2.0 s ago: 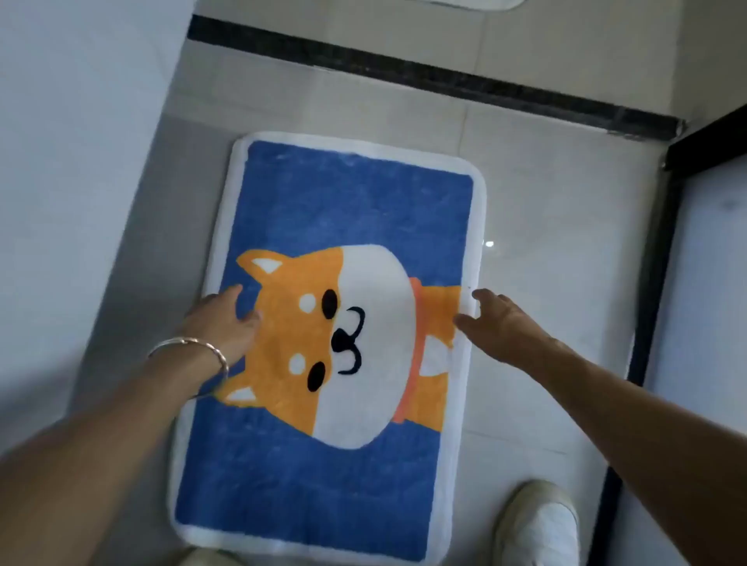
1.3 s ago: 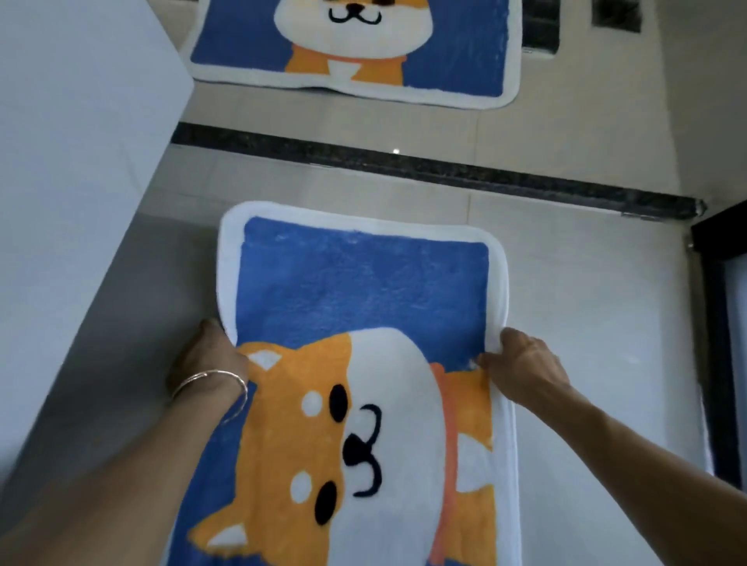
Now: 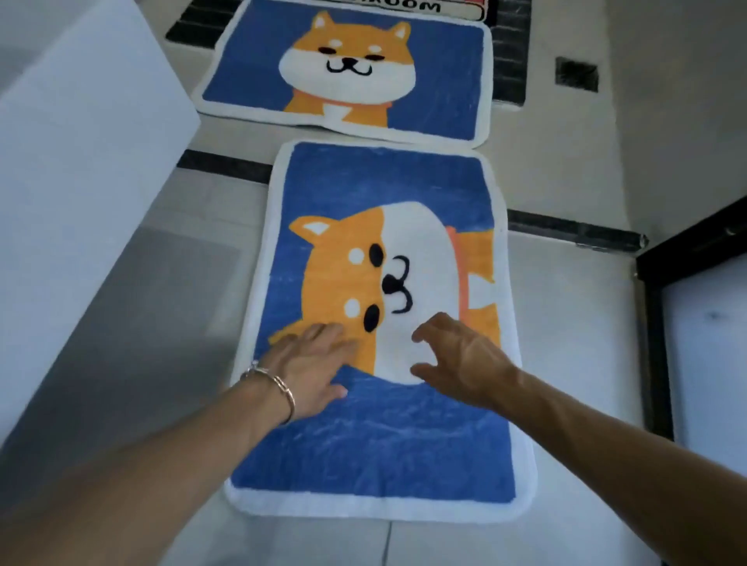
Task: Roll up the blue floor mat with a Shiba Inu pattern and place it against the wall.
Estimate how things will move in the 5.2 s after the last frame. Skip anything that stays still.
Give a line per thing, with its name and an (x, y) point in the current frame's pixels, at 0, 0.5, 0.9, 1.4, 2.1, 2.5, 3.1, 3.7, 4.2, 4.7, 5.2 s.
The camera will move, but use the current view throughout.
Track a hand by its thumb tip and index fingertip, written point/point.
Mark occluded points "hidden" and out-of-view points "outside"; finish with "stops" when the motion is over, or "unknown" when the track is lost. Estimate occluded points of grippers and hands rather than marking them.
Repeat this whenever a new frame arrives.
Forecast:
blue Shiba Inu floor mat: (389, 292) (386, 289) (385, 297) (385, 292) (383, 293) (381, 300) (384, 312) (389, 318) (392, 323) (391, 325) (383, 336)
left hand: (354, 381)/(362, 334) (344, 502)/(366, 442) (348, 438)/(358, 421) (351, 425)/(365, 407) (347, 420)/(362, 394) (338, 422)/(350, 416) (340, 435)/(353, 416) (352, 426)/(367, 413) (367, 441)/(376, 404) (358, 431)/(377, 397) (357, 441)/(384, 400)
right hand: (410, 362)/(410, 328) (396, 511)/(386, 432) (395, 444)/(383, 419) (402, 453)/(394, 422) (391, 423)/(389, 408) (393, 434)/(387, 421) (388, 435)/(386, 421) (408, 437)/(401, 419) (415, 439)/(410, 417) (419, 438)/(410, 414) (421, 443)/(412, 420)

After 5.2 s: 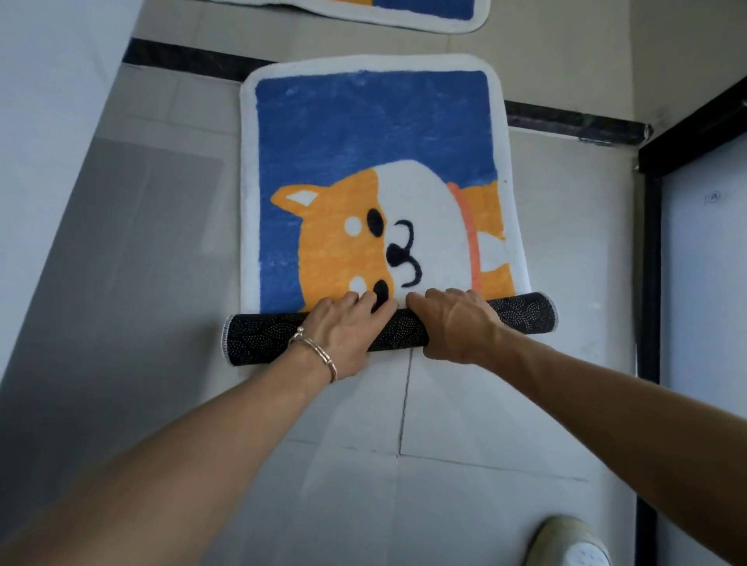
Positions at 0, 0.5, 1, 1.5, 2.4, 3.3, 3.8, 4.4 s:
blue Shiba Inu floor mat: (383, 231) (381, 226) (380, 228) (379, 229) (379, 240) (378, 251) (380, 259) (376, 266)
left hand: (364, 334)/(388, 295) (352, 324)/(374, 282) (349, 331)/(368, 286) (350, 311)/(380, 275) (361, 319)/(382, 268) (364, 320)/(375, 273) (365, 321)/(373, 276) (363, 320)/(378, 260)
right hand: (426, 331)/(416, 311) (424, 320)/(409, 295) (414, 330)/(405, 296) (408, 321)/(405, 290) (406, 321)/(403, 285) (411, 321)/(402, 278) (414, 321)/(402, 275) (403, 322)/(395, 278)

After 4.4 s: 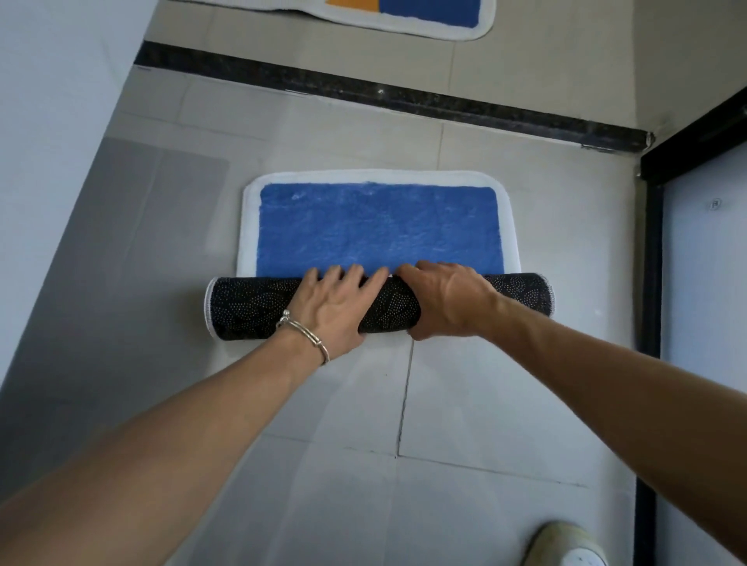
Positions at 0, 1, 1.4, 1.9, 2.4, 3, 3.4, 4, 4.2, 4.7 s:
blue Shiba Inu floor mat: (381, 268) (369, 293) (370, 296) (371, 297) (368, 287) (368, 265) (385, 182) hidden hidden hidden
left hand: (366, 322)/(382, 263) (357, 341)/(359, 298) (359, 331)/(361, 285) (353, 326)/(362, 270) (350, 312)/(357, 254) (343, 294)/(347, 217) (421, 192)/(375, 185) unknown
right hand: (406, 324)/(398, 280) (384, 339)/(382, 283) (377, 342)/(378, 279) (379, 334)/(377, 271) (377, 319)/(378, 258) (389, 295)/(391, 234) (387, 201)/(419, 183) unknown

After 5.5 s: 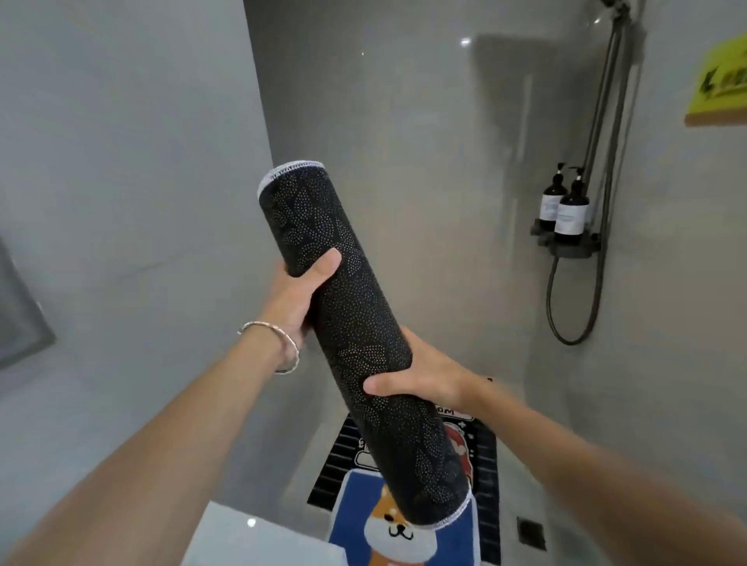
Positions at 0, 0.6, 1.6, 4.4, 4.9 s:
blue Shiba Inu floor mat: (362, 344) (359, 287) (332, 288) outside outside
left hand: (348, 255)/(329, 245) (340, 213)/(367, 259) (339, 288)/(323, 281) unknown
right hand: (365, 393)/(367, 333) (398, 306)/(387, 271) (332, 280)/(327, 276) outside outside

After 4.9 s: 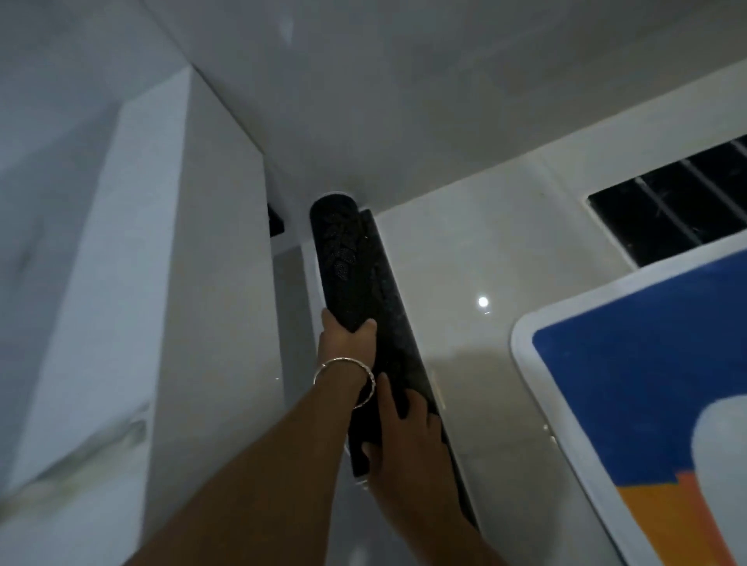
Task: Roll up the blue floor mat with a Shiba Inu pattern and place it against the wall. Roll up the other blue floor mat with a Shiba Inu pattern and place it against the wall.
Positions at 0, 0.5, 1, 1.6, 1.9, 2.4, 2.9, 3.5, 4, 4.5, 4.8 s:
blue Shiba Inu floor mat: (665, 420) (665, 420) (665, 420) (665, 420) (665, 420) outside outside outside outside outside outside
left hand: (374, 318)/(340, 309) (390, 325)/(342, 314) (372, 328)/(340, 320) (558, 334)/(542, 288) (608, 385)/(586, 322) (593, 415)/(513, 370) (553, 337)/(531, 296) outside/(614, 437) outside/(694, 565) outside outside
right hand: (362, 432)/(380, 361) (362, 440)/(370, 366) (407, 458)/(399, 402) (616, 436)/(604, 402) (687, 463)/(685, 428) outside outside outside outside outside outside

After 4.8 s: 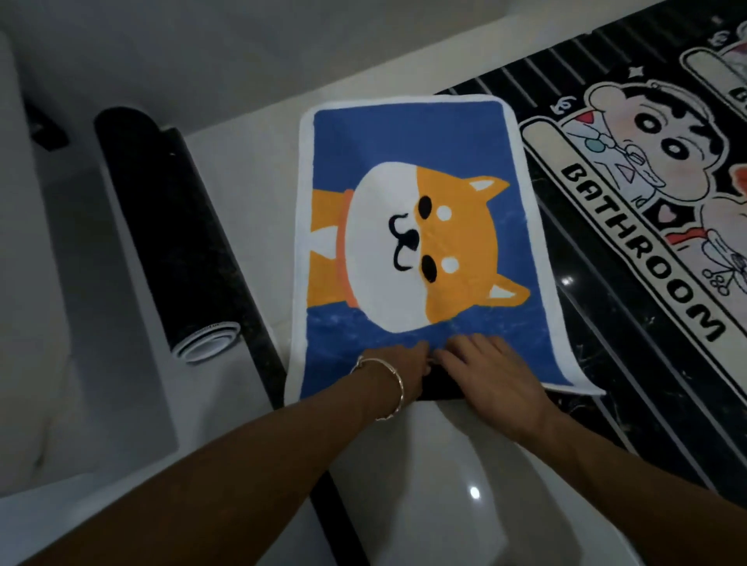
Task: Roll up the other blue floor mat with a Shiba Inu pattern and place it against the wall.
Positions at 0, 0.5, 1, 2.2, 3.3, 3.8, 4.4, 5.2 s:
blue Shiba Inu floor mat: (411, 240) (394, 240) (401, 239) (400, 247) (403, 278) (401, 276) (405, 281) (412, 290)
left hand: (425, 366)/(418, 352) (399, 375)/(394, 358) (405, 353)/(412, 317) (371, 369)/(370, 353) (359, 405)/(365, 377) (354, 389)/(365, 357) (367, 384)/(377, 356) (372, 391)/(382, 359)
right hand: (456, 375)/(441, 362) (443, 389)/(437, 387) (451, 390)/(458, 367) (460, 378)/(462, 358) (446, 414)/(448, 391) (443, 408)/(443, 391) (465, 418)/(458, 388) (458, 403)/(453, 374)

